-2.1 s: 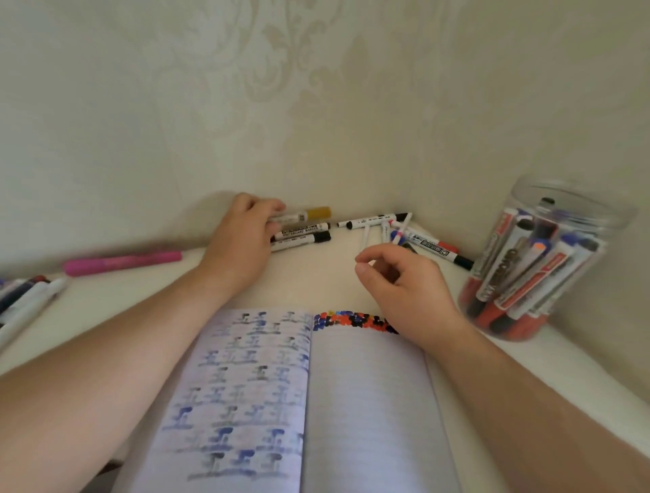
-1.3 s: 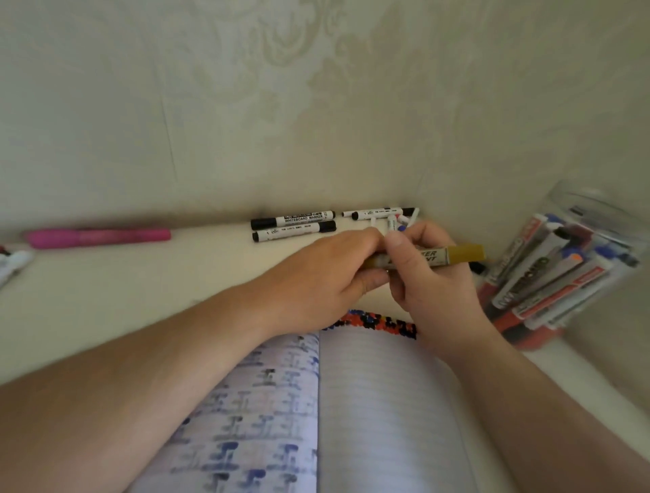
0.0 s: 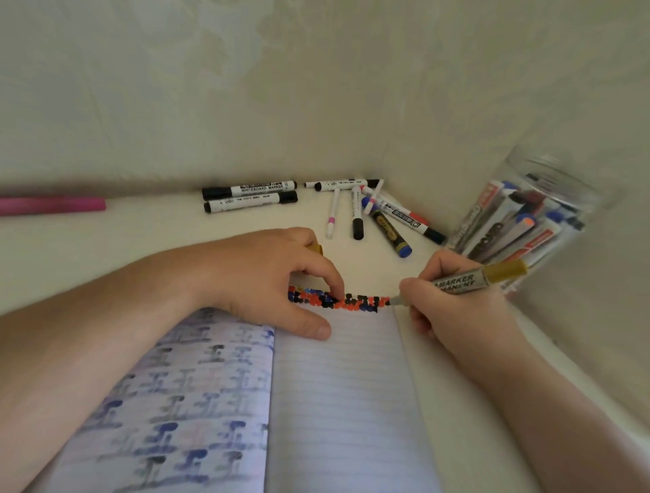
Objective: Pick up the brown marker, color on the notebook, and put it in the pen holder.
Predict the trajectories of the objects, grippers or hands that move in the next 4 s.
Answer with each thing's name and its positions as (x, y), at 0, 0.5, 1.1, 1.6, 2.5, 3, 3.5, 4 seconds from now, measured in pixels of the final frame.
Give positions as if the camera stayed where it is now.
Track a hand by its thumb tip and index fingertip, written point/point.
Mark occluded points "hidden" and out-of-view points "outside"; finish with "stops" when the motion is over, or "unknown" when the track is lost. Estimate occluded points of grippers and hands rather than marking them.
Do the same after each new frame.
brown marker with silver barrel: (459, 284) (450, 287) (457, 290) (449, 292) (448, 296) (457, 289) (459, 246) (409, 231)
brown marker cap: (317, 249) (317, 250) (316, 249) (317, 250) (318, 251) (318, 250) (311, 226) (314, 221)
left hand: (336, 334)/(353, 293) (336, 336)/(353, 295) (336, 335)/(352, 294) (335, 336)/(352, 295) (336, 334)/(353, 293) (336, 336)/(353, 295) (318, 242)/(324, 220) (319, 237)/(334, 212)
right hand: (401, 284)/(422, 298) (391, 292)/(408, 298) (394, 300)/(402, 298) (390, 300)/(399, 302) (386, 304)/(398, 308) (397, 297)/(411, 305) (456, 230)/(415, 234) (404, 221)/(405, 229)

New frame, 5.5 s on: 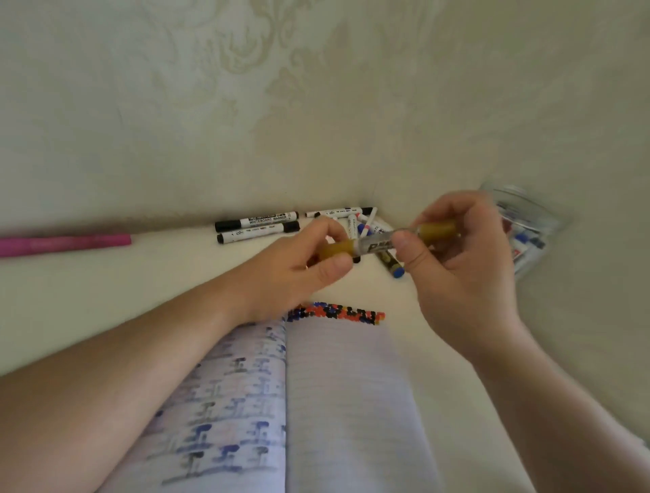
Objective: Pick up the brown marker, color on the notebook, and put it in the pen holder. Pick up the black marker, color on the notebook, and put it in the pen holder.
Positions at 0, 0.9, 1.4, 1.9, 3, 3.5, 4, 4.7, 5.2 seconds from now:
brown marker with silver barrel: (386, 241) (539, 170) (528, 184) (519, 206) (510, 212) stops
black marker with white barrel: (258, 232) (258, 232) (258, 232) (258, 232) (266, 232) (338, 256) (363, 249) (416, 256) (445, 297)
black marker cap: (290, 227) (290, 227) (290, 227) (290, 227) (289, 223) hidden hidden hidden (306, 271)
left hand: (355, 257)/(349, 254) (365, 347)/(357, 309) (365, 343)/(356, 309) (364, 333)/(356, 308) (255, 240)/(249, 232) (326, 240)/(331, 247) (324, 256)/(322, 259) (330, 322)/(345, 291) (332, 347)/(346, 313)
right hand: (398, 231)/(429, 216) (560, 141)/(581, 127) (544, 140)/(549, 120) (530, 172)/(542, 176) (337, 245)/(332, 245) (319, 255)/(326, 256) (331, 234)/(348, 251) (377, 248)/(385, 264) (406, 301)/(426, 310)

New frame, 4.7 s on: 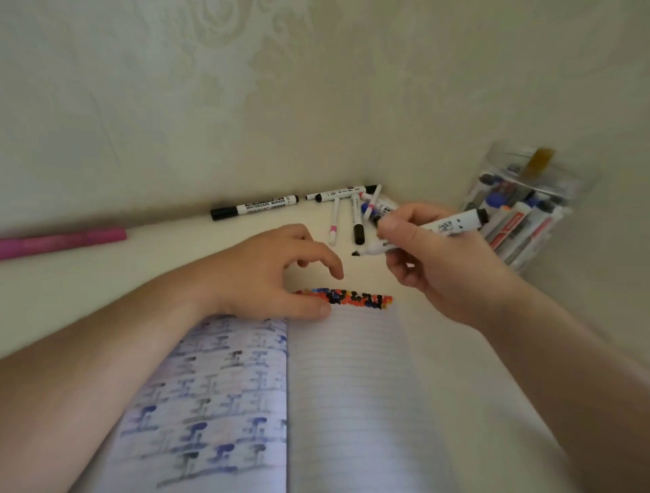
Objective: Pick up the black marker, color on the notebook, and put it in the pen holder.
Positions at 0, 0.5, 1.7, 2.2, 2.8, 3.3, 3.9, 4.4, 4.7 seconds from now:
black marker with white barrel: (421, 233) (457, 275) (451, 280) (472, 268) (383, 219) (354, 227) (332, 222) outside (628, 106)
black marker cap: hidden (309, 256) (308, 257) (310, 262) (293, 226) (301, 226) (295, 212) (558, 65) (535, 154)
left hand: (331, 309)/(347, 275) (335, 335)/(349, 298) (334, 334)/(349, 298) (333, 324)/(346, 262) (306, 237)/(306, 223) (309, 228)/(320, 224) (296, 188)/(300, 218) (344, 254)/(341, 264) (339, 254)/(338, 261)
right hand: (377, 226)/(387, 243) (414, 281)/(436, 291) (410, 287)/(432, 295) (416, 263)/(442, 275) (384, 215)/(388, 222) (352, 219)/(351, 224) (348, 225)/(353, 226) outside (630, 88)/outside

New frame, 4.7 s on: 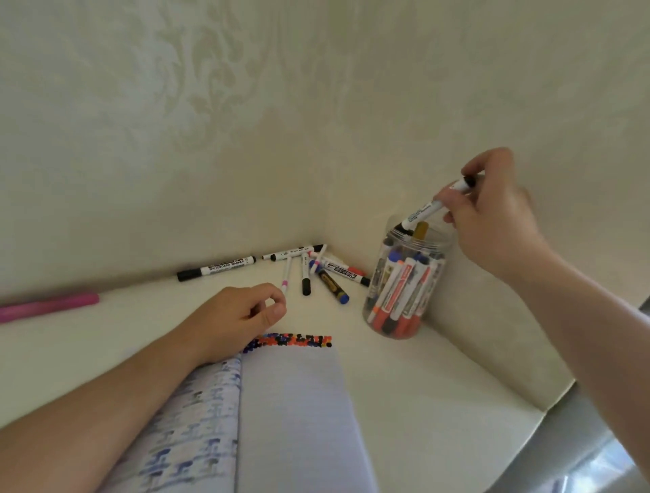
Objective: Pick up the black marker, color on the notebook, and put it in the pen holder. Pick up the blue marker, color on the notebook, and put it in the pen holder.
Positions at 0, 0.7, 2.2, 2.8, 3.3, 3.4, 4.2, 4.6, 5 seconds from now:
blue marker with black and gold barrel: (331, 284) (331, 284) (290, 272) (319, 280) (300, 318) (296, 318) stops
blue marker cap: hidden hidden (259, 282) (238, 292) (240, 305) (241, 304) hidden hidden hidden
left hand: (283, 303)/(285, 309) (281, 302)/(280, 312) (269, 287)/(274, 288) (271, 317)/(269, 290) (251, 337)/(270, 338) (255, 339)/(271, 337) (254, 341)/(258, 337) stops
right hand: (449, 189)/(467, 174) (391, 212)/(395, 232) (300, 253)/(308, 257) (289, 270)/(304, 282) (268, 329)/(276, 333) (266, 329)/(277, 335) (260, 333)/(270, 341) stops

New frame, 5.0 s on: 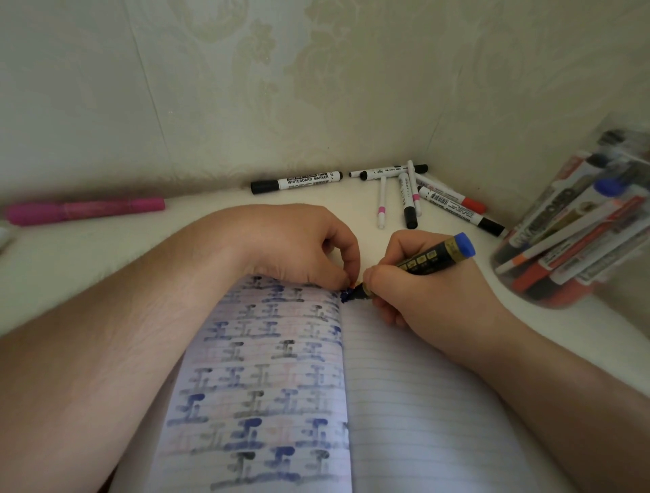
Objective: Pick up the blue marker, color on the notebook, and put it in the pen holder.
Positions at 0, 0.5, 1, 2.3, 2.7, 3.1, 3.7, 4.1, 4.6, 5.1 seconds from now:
blue marker with black and gold barrel: (412, 266) (475, 218) (430, 210) outside outside outside outside outside outside outside
blue marker cap: hidden (318, 205) (345, 203) outside outside hidden hidden hidden hidden hidden
clear plastic pen holder jar: (585, 224) (585, 224) (585, 224) (585, 224) (587, 229) (623, 221) outside outside outside outside
left hand: (354, 282)/(357, 278) (328, 221)/(331, 196) (325, 206)/(346, 198) (429, 294)/(383, 278) outside/(615, 98) outside outside outside outside outside
right hand: (367, 273)/(384, 287) (416, 214)/(448, 208) (443, 205)/(417, 200) unknown

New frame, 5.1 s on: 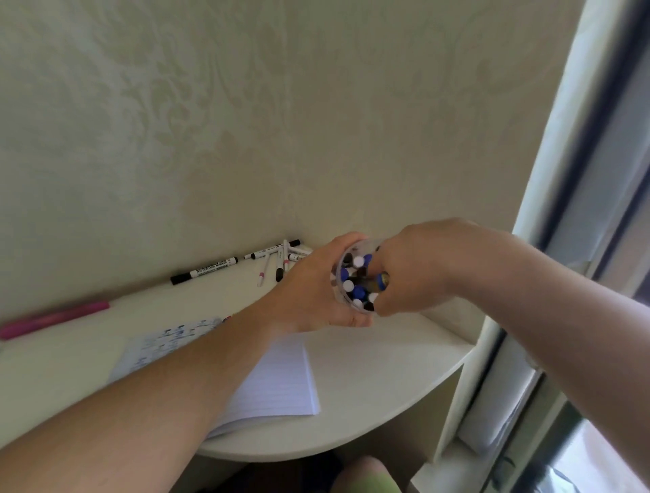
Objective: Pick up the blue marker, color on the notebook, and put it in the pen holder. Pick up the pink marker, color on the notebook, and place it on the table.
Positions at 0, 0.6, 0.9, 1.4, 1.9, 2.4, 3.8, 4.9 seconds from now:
blue marker with black and gold barrel: (377, 282) (399, 213) (372, 246) (353, 262) (345, 249) hidden hidden hidden
clear plastic pen holder jar: (363, 278) (363, 276) (356, 279) (356, 271) (354, 263) (355, 257) (345, 262) (345, 262)
thin white marker with pink band: (264, 269) (264, 269) (264, 269) (264, 269) (264, 269) (264, 269) (277, 273) (287, 296)
left hand: (369, 325)/(368, 240) (369, 325)/(356, 242) (365, 324)/(358, 246) (367, 315)/(353, 238) (362, 300)/(355, 233) (362, 260)/(342, 230) (240, 279)/(249, 287) (234, 334)/(233, 321)
right hand: (371, 300)/(379, 285) (407, 170)/(403, 201) (359, 245)/(366, 239) (358, 266)/(364, 248) (336, 284)/(346, 256) (341, 236)/(357, 196) (237, 272)/(245, 278) (244, 307)/(250, 307)

